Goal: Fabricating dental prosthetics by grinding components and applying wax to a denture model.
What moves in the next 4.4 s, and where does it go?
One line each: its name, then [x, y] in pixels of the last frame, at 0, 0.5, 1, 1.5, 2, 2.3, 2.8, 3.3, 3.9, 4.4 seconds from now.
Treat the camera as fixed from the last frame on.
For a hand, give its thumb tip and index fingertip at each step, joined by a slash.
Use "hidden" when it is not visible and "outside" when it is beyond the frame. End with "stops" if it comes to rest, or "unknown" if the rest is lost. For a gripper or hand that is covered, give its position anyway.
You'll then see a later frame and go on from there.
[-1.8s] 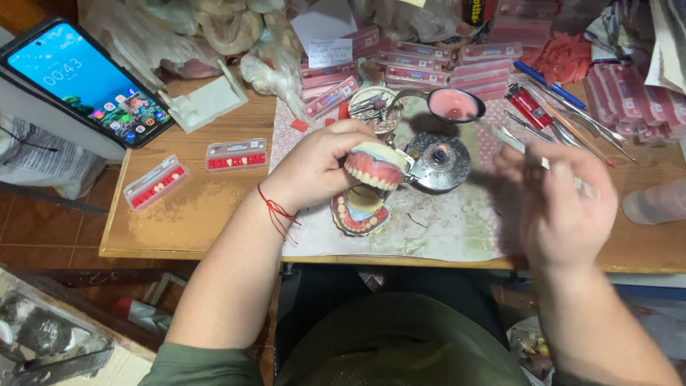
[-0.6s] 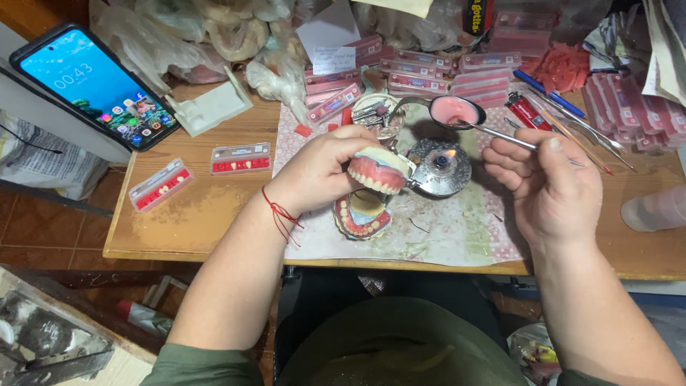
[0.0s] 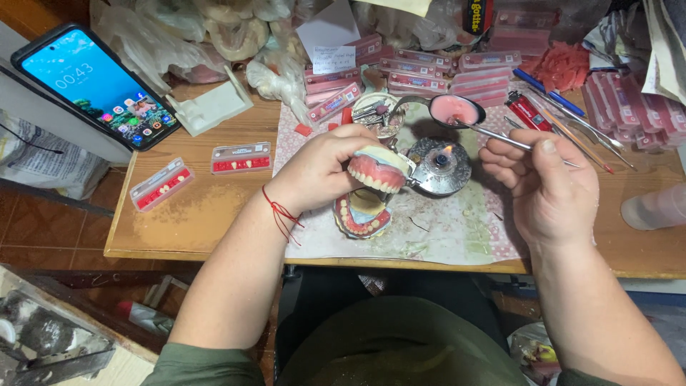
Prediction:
metal wax spatula: [514, 143] [516, 141] [449, 234] [441, 243] [445, 237] [444, 198] [441, 202] [453, 213] [447, 216] [450, 221]
right hand: [540, 140]/[513, 135] [547, 141]/[517, 134] [474, 241]/[448, 230] [459, 260]/[438, 245] [466, 251]/[447, 241] [454, 196]/[435, 194] [461, 195]/[438, 195] [476, 208]/[453, 209] [458, 221]/[435, 215] [469, 223]/[448, 224]

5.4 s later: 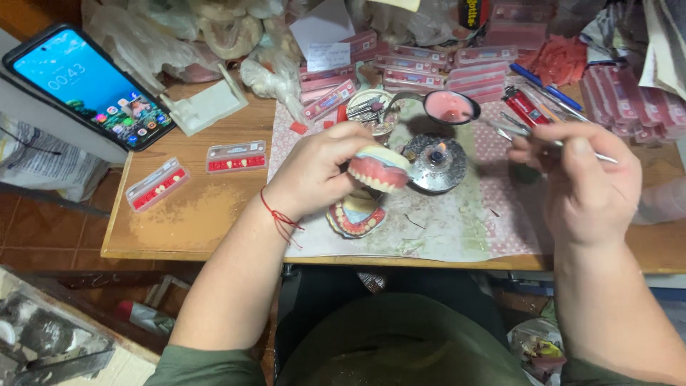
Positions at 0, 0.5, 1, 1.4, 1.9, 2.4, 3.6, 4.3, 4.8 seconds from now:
metal wax spatula: [549, 140] [558, 143] [502, 186] [485, 187] stops
left hand: [355, 171]/[381, 152] [359, 166]/[380, 152] [367, 168]/[377, 157] [368, 171]/[381, 161] [364, 172]/[380, 159] [361, 170]/[381, 160] [351, 170]/[384, 158] [369, 178]/[379, 156] [366, 178]/[379, 156]
right hand: [569, 137]/[541, 132] [582, 175]/[566, 146] [512, 195]/[510, 186] [466, 217]/[465, 208] [470, 218]/[467, 211] [479, 209]/[481, 207] [485, 208]/[485, 202] [419, 214]/[418, 203] [371, 230]/[368, 224]

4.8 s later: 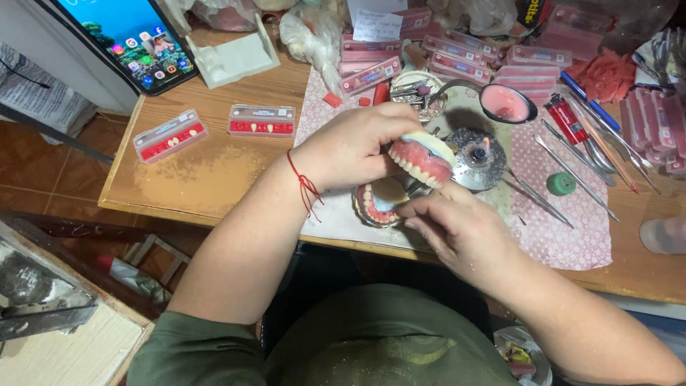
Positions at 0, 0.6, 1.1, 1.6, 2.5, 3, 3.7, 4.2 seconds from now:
right hand: [403, 219]/[401, 213] [398, 216]/[401, 206] [408, 208]/[415, 214] [407, 212]/[405, 207] [410, 213]/[417, 212] [405, 206]/[409, 214] [403, 212]/[396, 214] [403, 210]/[396, 215]

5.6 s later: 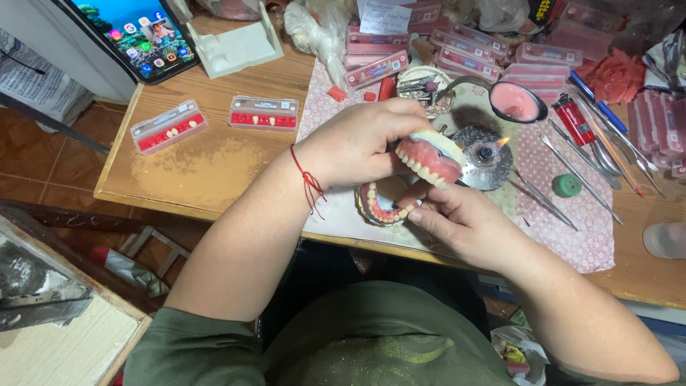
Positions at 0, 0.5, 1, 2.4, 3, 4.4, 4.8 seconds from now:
metal wax spatula: [544, 199] [544, 199] [544, 199] [544, 199] [549, 200] [555, 183] [570, 193]
left hand: [418, 164]/[434, 144] [416, 165]/[434, 145] [417, 164]/[436, 144] [410, 164]/[432, 142] [416, 161]/[447, 131] [422, 154]/[423, 121] [418, 148]/[409, 131]
right hand: [408, 212]/[403, 214] [408, 214]/[411, 220] [408, 215]/[410, 218] [423, 225]/[418, 200] [551, 209]/[555, 195] [568, 176]/[548, 170] [583, 182]/[556, 175]

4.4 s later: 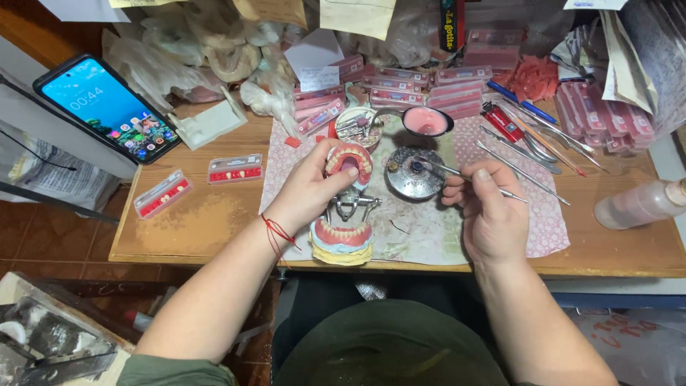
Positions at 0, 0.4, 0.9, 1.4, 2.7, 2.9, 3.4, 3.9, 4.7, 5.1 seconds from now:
metal wax spatula: [472, 179] [486, 185] [478, 193] [485, 197] stops
clear tooth case with red insert: [235, 168] [235, 168] [235, 168] [235, 168] [402, 350] [520, 348] hidden hidden hidden hidden
clear tooth case with red insert: [162, 194] [162, 194] [162, 194] [162, 194] [162, 194] [162, 194] [162, 194] [162, 194] [208, 196] [203, 203]
left hand: [355, 177]/[351, 151] [352, 173]/[344, 160] [329, 178]/[315, 151] [150, 186]/[154, 194] [399, 365]/[404, 365] [421, 370]/[438, 368] [320, 303]/[331, 297] [109, 229]/[110, 210] [206, 208]/[204, 201] [195, 198]/[202, 196]
right hand: [480, 171]/[467, 169] [492, 174]/[474, 173] [488, 201]/[483, 192] [493, 204]/[500, 211] [411, 370]/[399, 355] [540, 380]/[535, 361] [613, 381]/outside [401, 326]/[370, 319] [204, 276]/[222, 243] [207, 280]/[224, 242]

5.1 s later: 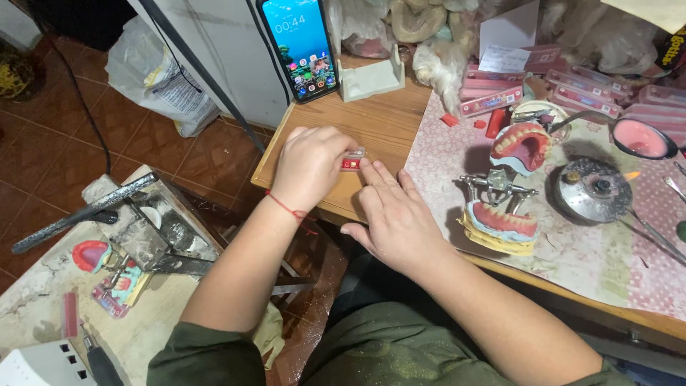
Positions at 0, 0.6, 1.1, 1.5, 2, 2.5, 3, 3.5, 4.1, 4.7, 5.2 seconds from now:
clear tooth case with red insert: [349, 160] [352, 158] [372, 143] [353, 131] stops
small artificial tooth: [353, 164] [362, 197] [372, 230] [380, 261] [437, 348] [376, 347] hidden hidden hidden hidden outside
corded rotary grinder handpiece: [101, 361] [101, 361] [101, 361] [101, 361] [101, 361] [101, 361] [103, 349] [120, 364] [235, 281] [260, 308] [264, 335]
left hand: [347, 153]/[353, 153] [356, 175]/[355, 168] [377, 162]/[376, 152] [385, 259]/[383, 259] [437, 357]/[438, 357] [378, 374]/[374, 366] [150, 369]/[146, 374] outside [85, 378]/[88, 381] [98, 362]/[104, 362] outside
right hand: [341, 234]/[366, 204] [345, 231]/[369, 203] [361, 209]/[379, 185] [385, 259]/[376, 255] [438, 355]/[426, 352] [397, 381]/[377, 361] [262, 383]/[285, 371] outside [174, 340]/[172, 320] [196, 335]/[221, 363] outside

